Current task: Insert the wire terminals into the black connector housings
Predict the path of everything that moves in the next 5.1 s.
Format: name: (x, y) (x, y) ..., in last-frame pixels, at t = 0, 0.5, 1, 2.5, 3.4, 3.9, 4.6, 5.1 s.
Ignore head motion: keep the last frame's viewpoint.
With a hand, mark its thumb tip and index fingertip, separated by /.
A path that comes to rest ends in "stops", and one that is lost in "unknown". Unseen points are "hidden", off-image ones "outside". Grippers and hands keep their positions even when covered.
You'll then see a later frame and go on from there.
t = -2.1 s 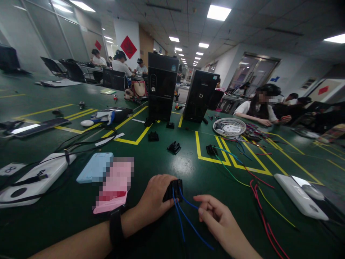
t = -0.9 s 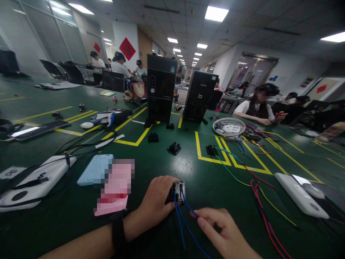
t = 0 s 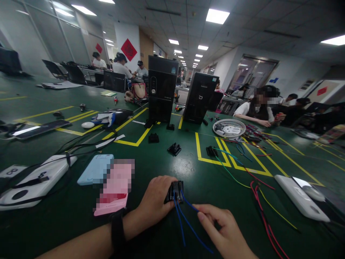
blue wire: (192, 206) (191, 211) (186, 214) (188, 211) (193, 212) (188, 211) (190, 211) (191, 206)
right hand: (197, 214)/(192, 213) (195, 220)/(188, 217) (192, 227)/(185, 226) (194, 223)/(188, 218) (198, 219)/(190, 214) (195, 223)/(187, 219) (196, 222)/(186, 215) (202, 219)/(194, 212)

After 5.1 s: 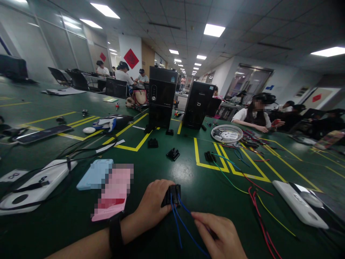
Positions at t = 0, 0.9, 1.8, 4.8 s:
left hand: (174, 204)/(176, 188) (160, 199)/(175, 179) outside/(206, 232) unknown
right hand: (199, 224)/(191, 218) (195, 223)/(189, 205) (192, 246)/outside unknown

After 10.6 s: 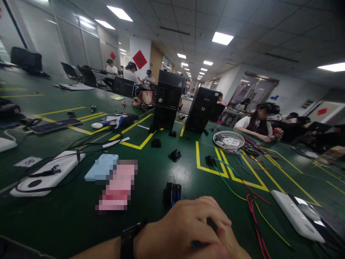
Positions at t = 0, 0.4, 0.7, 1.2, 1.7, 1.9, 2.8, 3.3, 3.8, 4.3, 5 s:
blue wire: (185, 213) (184, 212) (188, 211) (192, 203) (187, 210) (193, 207) (192, 210) (186, 213) (189, 209) (192, 202) (192, 202)
left hand: (225, 254)/outside (163, 179)/(172, 171) (161, 197)/(176, 178) (176, 202)/(178, 189) (176, 200)/(178, 188) (176, 201)/(181, 188) (176, 201)/(180, 187) (175, 200)/(180, 187) (173, 200)/(180, 187) (174, 199)/(179, 187) (172, 197)/(178, 184)
right hand: (216, 232)/(194, 206) (188, 218)/(186, 225) (191, 216)/(188, 216) (199, 207)/(192, 208) (191, 216)/(189, 226) (197, 209)/(192, 219) (198, 217)/(198, 230) (194, 223)/(186, 226) (196, 218)/(188, 213) (200, 211)/(193, 204) (198, 210)/(191, 202)

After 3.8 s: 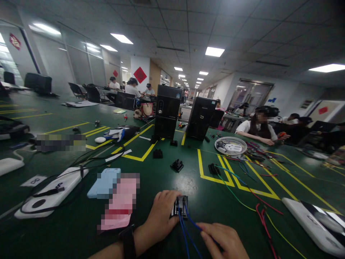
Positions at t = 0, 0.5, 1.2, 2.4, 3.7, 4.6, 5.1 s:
blue wire: (195, 224) (198, 217) (198, 216) (197, 226) hidden (199, 218) (198, 218)
right hand: (203, 234)/(194, 229) (207, 226)/(198, 218) (204, 225)/(196, 217) (203, 232)/(199, 240) unknown

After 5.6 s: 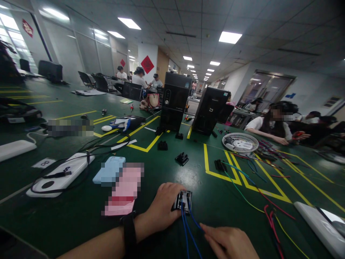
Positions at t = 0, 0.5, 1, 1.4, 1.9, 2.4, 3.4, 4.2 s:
blue wire: (197, 224) (193, 227) (197, 223) (204, 213) (199, 220) (200, 220) (204, 219) (199, 225)
right hand: (206, 235)/(197, 232) (205, 239)/(195, 231) (211, 235)/(200, 225) (218, 220)/(209, 215) (211, 229)/(201, 225) unknown

